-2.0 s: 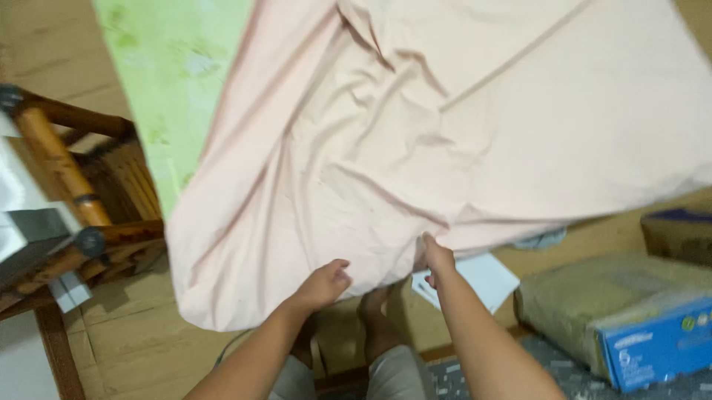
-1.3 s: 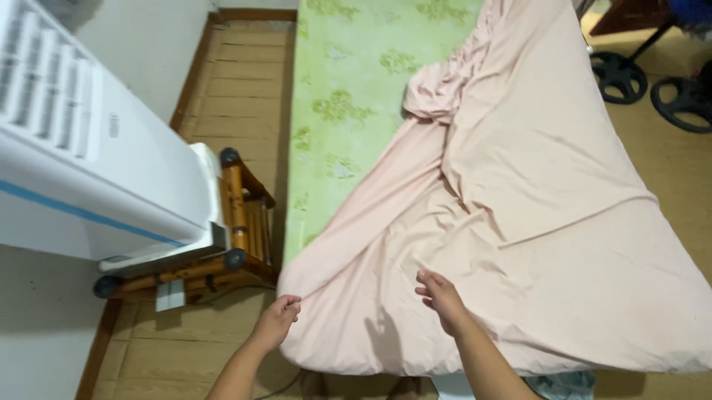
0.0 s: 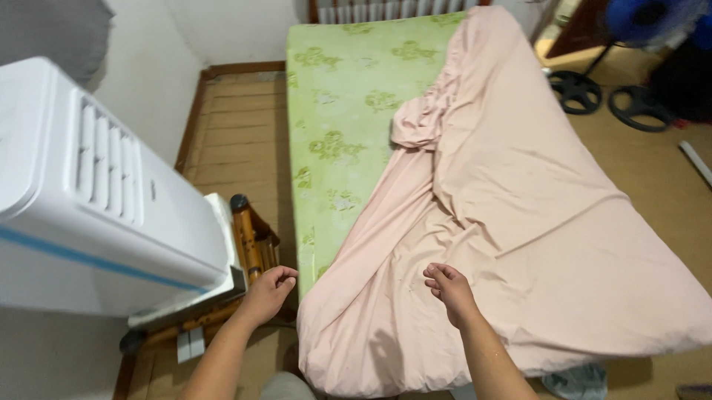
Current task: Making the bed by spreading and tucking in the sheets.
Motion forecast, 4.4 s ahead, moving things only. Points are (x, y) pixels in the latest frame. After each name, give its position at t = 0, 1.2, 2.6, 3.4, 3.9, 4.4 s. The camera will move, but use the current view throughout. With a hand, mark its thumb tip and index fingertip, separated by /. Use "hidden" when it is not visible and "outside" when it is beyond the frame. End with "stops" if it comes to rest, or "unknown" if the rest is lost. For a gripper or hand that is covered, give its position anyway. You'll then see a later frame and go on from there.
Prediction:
left hand: (293, 279)/(294, 274) (320, 211)/(326, 205) (407, 160)/(413, 158) (391, 138)/(398, 135) (391, 138)/(398, 136) (396, 114)/(404, 115)
right hand: (431, 266)/(427, 267) (488, 338)/(483, 326) (473, 256)/(482, 261) (466, 251)/(477, 256) (455, 239)/(466, 246) (422, 194)/(430, 202)

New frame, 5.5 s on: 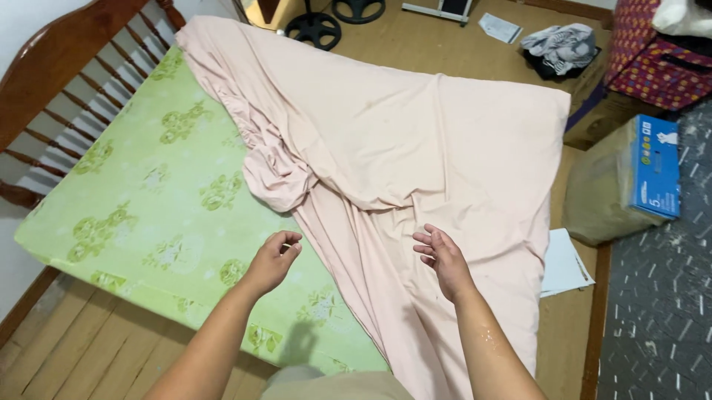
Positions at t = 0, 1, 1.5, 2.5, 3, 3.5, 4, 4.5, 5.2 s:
pink fitted sheet: (400, 183) (400, 183) (400, 183) (364, 258) (345, 267) (343, 274) (338, 277) (341, 279) (350, 268)
left hand: (299, 247)/(298, 239) (252, 230)/(258, 225) (279, 259)/(285, 250) (289, 274)/(295, 272) (236, 333)/(247, 331) (279, 357)/(288, 353) (252, 395)/(258, 391) (298, 378)/(299, 362) (335, 372)/(353, 355)
right hand: (437, 230)/(425, 226) (345, 249)/(353, 242) (355, 275)/(360, 270) (329, 307)/(343, 308) (332, 360)/(340, 366) outside/(367, 392) outside (353, 365)/(346, 348) outside/(390, 398)

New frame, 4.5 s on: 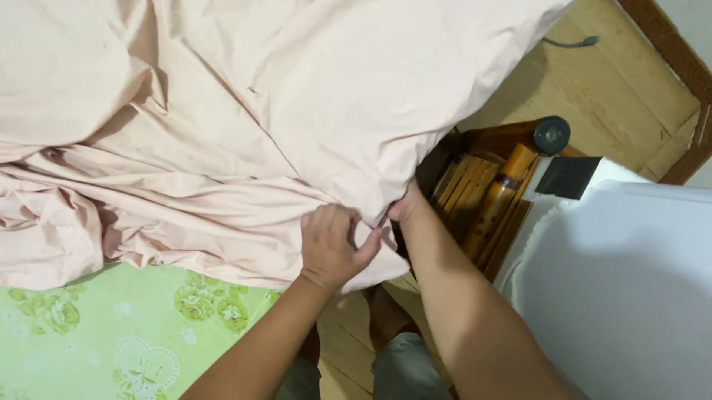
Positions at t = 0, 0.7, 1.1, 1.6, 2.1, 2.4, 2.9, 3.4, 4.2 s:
pink fitted sheet: (256, 128) (232, 97) (225, 100) (246, 115) (256, 125) (243, 142) (211, 237) (168, 320) (185, 327)
left hand: (378, 232)/(354, 226) (388, 172)/(375, 135) (392, 189)/(372, 153) (382, 228)/(379, 207) (259, 261)/(237, 232) (238, 264)/(215, 279) (240, 331)/(239, 310) (151, 374)/(168, 347) outside/(244, 393)
right hand: (387, 146)/(362, 151) (491, 93)/(449, 105) (450, 85)/(416, 87) (440, 122)/(422, 131) (361, 202)/(375, 192) (307, 257)/(310, 237) (285, 315)/(268, 307) (277, 377)/(263, 375) (329, 289)/(319, 284)

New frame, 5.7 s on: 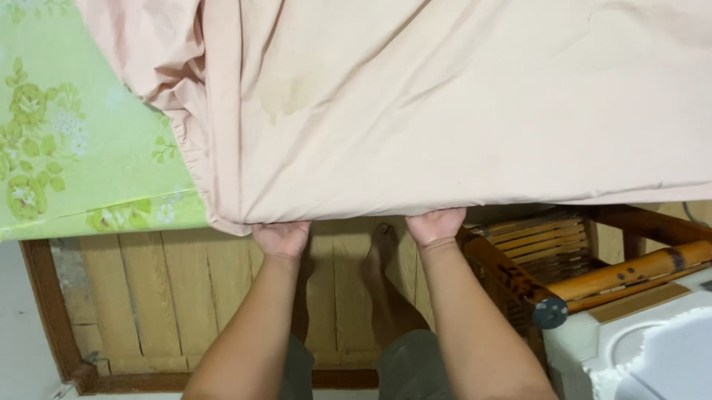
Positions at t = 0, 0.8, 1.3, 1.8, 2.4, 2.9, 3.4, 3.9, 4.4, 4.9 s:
pink fitted sheet: (412, 106) (401, 113) (396, 106) (408, 102) (443, 49) (426, 21) (333, 41) (248, 31) (178, 8) (136, 6)
left hand: (251, 209)/(280, 191) (329, 178)/(337, 178) (331, 185)/(336, 193) (324, 204)/(324, 216) (259, 209)/(255, 214) (217, 157)/(188, 157) (139, 85)/(150, 84) (46, 225)/(11, 218) outside/(5, 140) outside
right hand: (468, 183)/(432, 157) (456, 166)/(423, 147) (448, 178)/(426, 163) (384, 165)/(369, 159) (380, 202)/(388, 218) (318, 169)/(346, 133) (232, 158)/(256, 120) (223, 147)/(248, 116) (123, 187)/(130, 141) (160, 183)/(160, 145)

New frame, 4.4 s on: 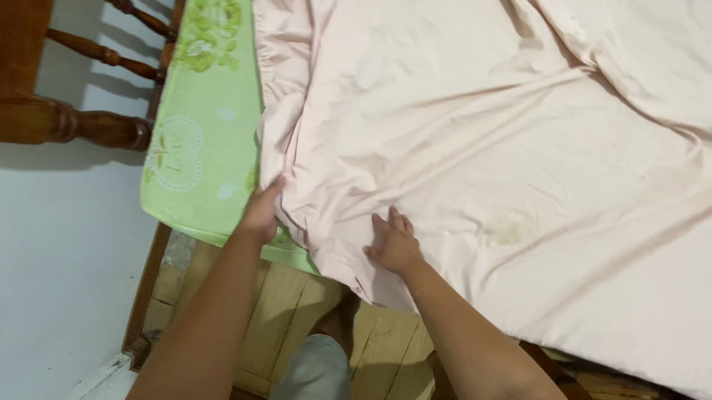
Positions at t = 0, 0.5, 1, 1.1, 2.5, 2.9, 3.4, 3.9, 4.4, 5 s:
pink fitted sheet: (489, 156) (465, 146) (504, 176) (513, 176) (413, 205) (401, 215) (388, 199) (369, 196) (359, 189) (332, 177)
left hand: (282, 179)/(282, 176) (194, 225)/(225, 227) (259, 233)/(289, 223) (240, 238)/(269, 219) (204, 246)/(222, 234) (148, 242)/(184, 218) (180, 232)/(180, 235) (167, 223)/(190, 217) (164, 213)/(161, 208) (130, 184)/(139, 169)
right hand: (364, 252)/(376, 214) (379, 253)/(385, 220) (395, 267)/(394, 264) (402, 274)/(399, 280) (427, 330)/(426, 307) (412, 316)/(396, 310) (386, 301)/(382, 296) (374, 289)/(354, 258) (305, 247)/(300, 241) (269, 232)/(260, 237)

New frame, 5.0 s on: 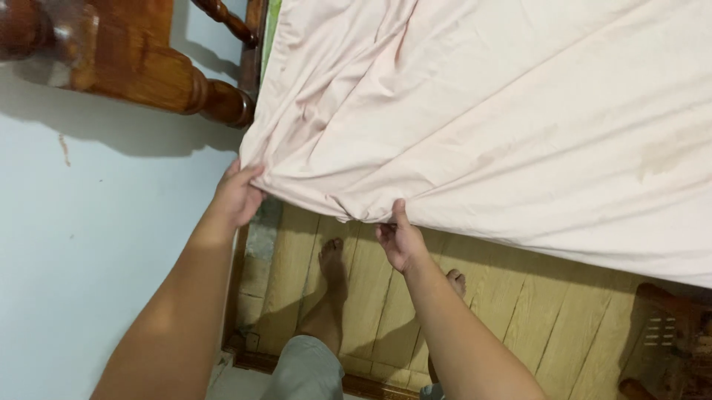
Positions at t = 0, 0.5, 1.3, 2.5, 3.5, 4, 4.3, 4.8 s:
pink fitted sheet: (484, 122) (464, 122) (477, 131) (499, 135) outside outside outside outside
left hand: (262, 163)/(262, 147) (209, 171)/(231, 149) (263, 149)/(282, 146) (288, 205)/(305, 207) (370, 210)/(358, 209) (349, 200)/(349, 198) (304, 149)/(303, 158) (278, 108)/(254, 95)
right hand: (403, 199)/(382, 209) (427, 203)/(397, 206) (457, 219)/(435, 194) (495, 237)/(492, 238) (549, 240)/(533, 232) (649, 217)/(619, 178) (592, 144)/(562, 123) (425, 38)/(425, 52)

